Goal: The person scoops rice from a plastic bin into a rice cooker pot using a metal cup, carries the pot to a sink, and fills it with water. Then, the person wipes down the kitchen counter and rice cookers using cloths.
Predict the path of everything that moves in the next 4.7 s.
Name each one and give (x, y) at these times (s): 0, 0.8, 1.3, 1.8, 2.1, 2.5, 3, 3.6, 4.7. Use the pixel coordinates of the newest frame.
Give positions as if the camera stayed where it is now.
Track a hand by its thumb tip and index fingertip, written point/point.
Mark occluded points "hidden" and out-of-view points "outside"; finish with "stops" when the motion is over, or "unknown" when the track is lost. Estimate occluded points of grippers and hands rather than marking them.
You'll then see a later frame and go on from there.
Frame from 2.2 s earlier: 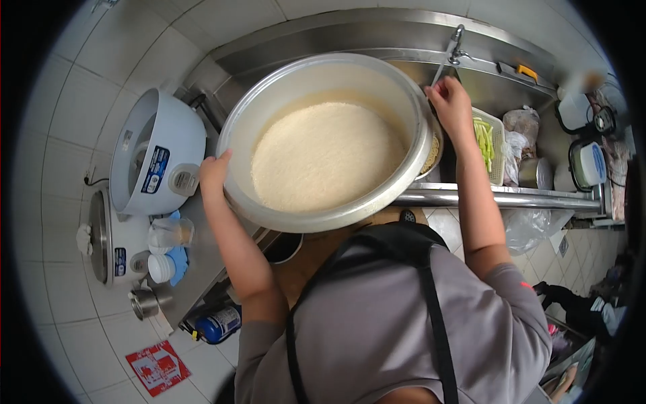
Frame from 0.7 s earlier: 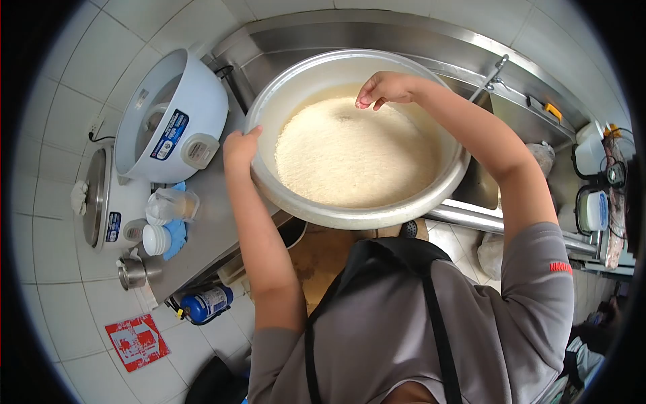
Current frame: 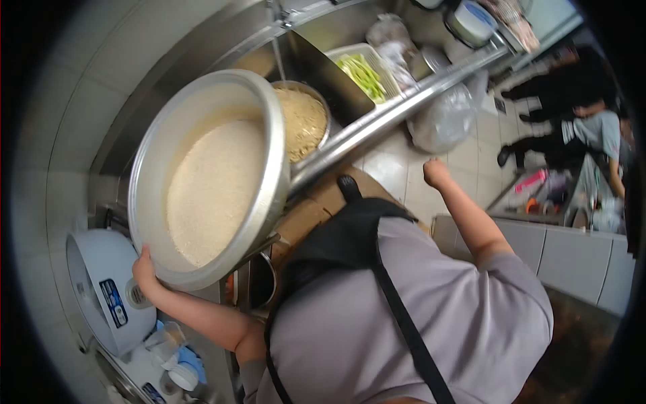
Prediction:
large metal pot of rice: (210, 180) (211, 177) (209, 169) (260, 89) (271, 93) (273, 98) (253, 104) stops
yellow rag: hidden hidden hidden (208, 201) (208, 201) (208, 201) (208, 201) (206, 216) (159, 232)
left hand: (145, 244)/(148, 259) (146, 244)/(147, 257) (132, 261)/(148, 259) (177, 147)/(189, 147) (213, 143)/(218, 151) (228, 149)/(229, 165) (190, 182)/(187, 198) (286, 309)/(289, 314) (342, 331)/(347, 330)
right hand: (414, 173)/(414, 175) (388, 114)/(398, 129) (263, 91)/(262, 97) (332, 37)/(330, 42) (330, 45)/(331, 50) (332, 61)/(337, 64) (330, 49)/(334, 43) (211, 225)/(201, 224) (147, 232)/(143, 231)

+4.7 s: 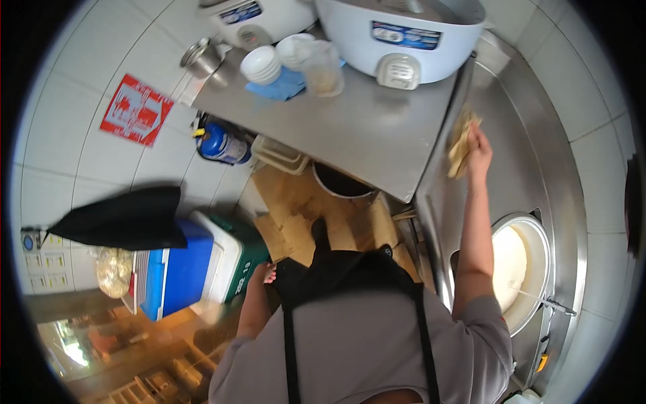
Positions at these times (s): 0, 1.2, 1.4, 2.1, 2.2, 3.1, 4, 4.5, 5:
yellow rag: (462, 143) (212, 86) (204, 107) (206, 86) (211, 85) hidden (210, 75) stops
black power cord: outside outside outside outside outside outside outside (231, 13) (235, 18)
left hand: (275, 265)/(275, 269) (234, 263)/(237, 267) (226, 231)/(231, 233) (216, 100)/(212, 93) (222, 89)/(218, 79) unknown
right hand: (470, 132)/(469, 123) (200, 94)/(202, 81) (202, 111)/(194, 111) outside outside outside outside (237, 4)/(239, 3) (237, 15)/(238, 13)

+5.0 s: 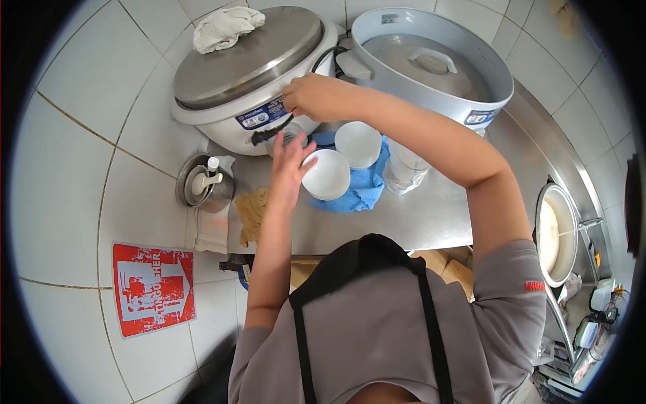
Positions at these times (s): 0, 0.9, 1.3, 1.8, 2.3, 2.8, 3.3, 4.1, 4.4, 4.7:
blue cloth: (358, 189) (358, 189) (358, 189) (358, 189) (358, 189) (358, 189) (358, 189) (358, 189) (356, 172) (353, 154)
stack of white bowls: (326, 175) (326, 175) (326, 175) (325, 175) (287, 185) (249, 172) stops
stack of white bowls: (358, 144) (358, 144) (358, 144) (358, 144) (357, 144) (302, 196) (294, 193) stops
cup in clear plastic bag: (406, 169) (406, 169) (454, 172) (487, 174) stops
black power cord: (288, 119) (305, 90) (305, 90) (305, 90) (305, 90) (305, 90) (305, 90) (343, 82) (350, 111) (341, 74)
left hand: (293, 145)/(294, 133) (379, 187)/(377, 170) (428, 199)/(431, 171) (314, 185)/(306, 184) (279, 201)/(284, 200) (248, 184)/(238, 197) (323, 181)/(309, 161) (335, 93)/(328, 92) (346, 121)/(338, 123) (341, 80)/(338, 90)
right hand: (299, 115)/(296, 112) (459, 159)/(453, 150) (432, 187)/(457, 171) (493, 189)/(520, 181) (366, 139)/(370, 142) (316, 186)/(311, 185) (434, 89)/(439, 85) (417, 119)/(420, 117) (341, 156)/(361, 146) (340, 137)/(358, 124)

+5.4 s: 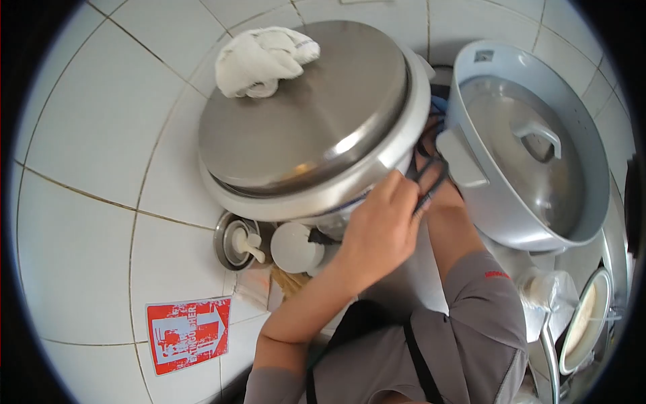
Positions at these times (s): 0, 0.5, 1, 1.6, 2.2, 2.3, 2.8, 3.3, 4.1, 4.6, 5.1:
blue cloth: (438, 105) (434, 201) (454, 364) (454, 364) (434, 251) (442, 236) (403, 295) (512, 354) hidden hidden hidden
black power cord: (431, 180) (419, 169) (475, 112) (492, 122) (460, 127) (458, 128) (446, 145) (416, 179) stops
left hand: (421, 203)/(411, 195) (420, 191)/(407, 190) (495, 87)/(473, 93) (525, 158)/(505, 151) (474, 176)/(455, 135) (470, 181)/(446, 121) (465, 205)/(428, 146) (436, 216)/(381, 179) (557, 375)/(544, 388) outside/(554, 399) (558, 387)/(562, 378)
right hand: (417, 115)/(421, 106) (404, 180)/(409, 162) (442, 262)/(443, 250) (503, 230)/(539, 250) (412, 208)/(406, 190) (423, 190)/(418, 171) (367, 278)/(357, 264) (505, 347)/(503, 336) (534, 398)/(540, 399) unknown

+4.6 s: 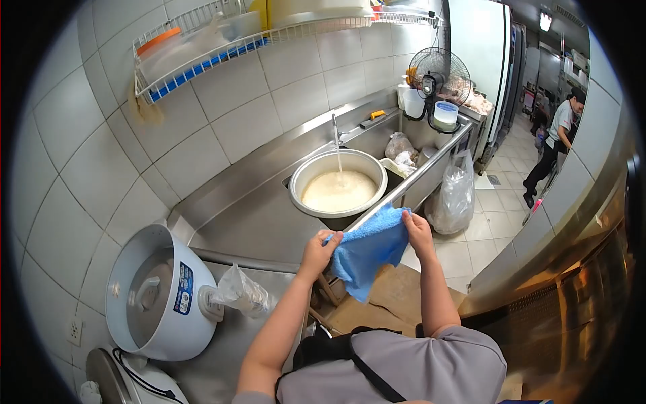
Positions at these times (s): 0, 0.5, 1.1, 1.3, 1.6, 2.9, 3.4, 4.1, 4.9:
blue cloth: (369, 248) (328, 259) (232, 369) (208, 391) (207, 396) (198, 397) (200, 378) stops
stack of white bowls: outside outside outside outside outside outside outside outside (204, 402)
stack of white bowls: outside outside outside outside outside outside outside (178, 382) (178, 378)
left hand: (341, 233)/(340, 237) (304, 256)/(306, 248) (220, 386)/(195, 373) outside outside (206, 395)/(193, 398) outside outside outside
right hand: (404, 214)/(395, 221) (361, 244)/(356, 227) (250, 312)/(236, 306) (219, 339)/(209, 336) (238, 358)/(234, 358) (215, 399)/(194, 391) outside (196, 396)/(181, 382) outside/(193, 386)

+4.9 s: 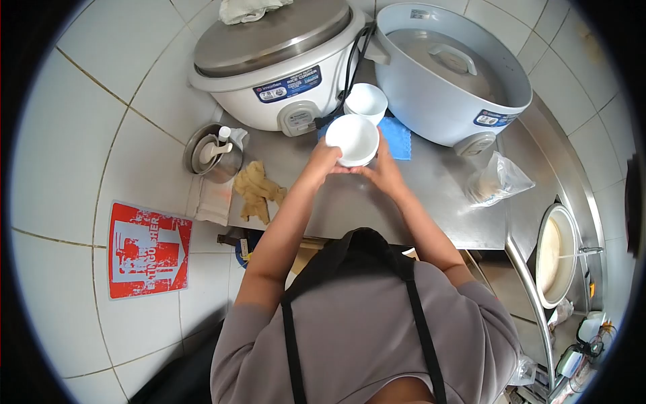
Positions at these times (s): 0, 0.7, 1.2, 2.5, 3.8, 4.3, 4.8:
yellow rag: (257, 190) (257, 190) (330, 193) (435, 206) (416, 204) stops
white cloth: (252, 9) (252, 9) (252, 9) (252, 9) (252, 9) outside (177, 291)
steel lid of blue rice cooker: (447, 66) (447, 66) (447, 66) (447, 66) (452, 55) outside (263, 21)
pale blue rice cooker: (451, 76) (451, 76) (451, 76) (464, 82) (452, 82) stops
left hand: (340, 150)/(341, 136) (337, 162)/(335, 148) (355, 198)/(339, 174) (439, 207)/(441, 189) (275, 118)/(259, 104) outside/(155, 14) (145, 312)/(148, 291)
right hand: (352, 171)/(378, 129) (354, 164)/(387, 127) (416, 185)/(422, 172) (497, 120)/(512, 116) (467, 32)/(468, 33) outside outside

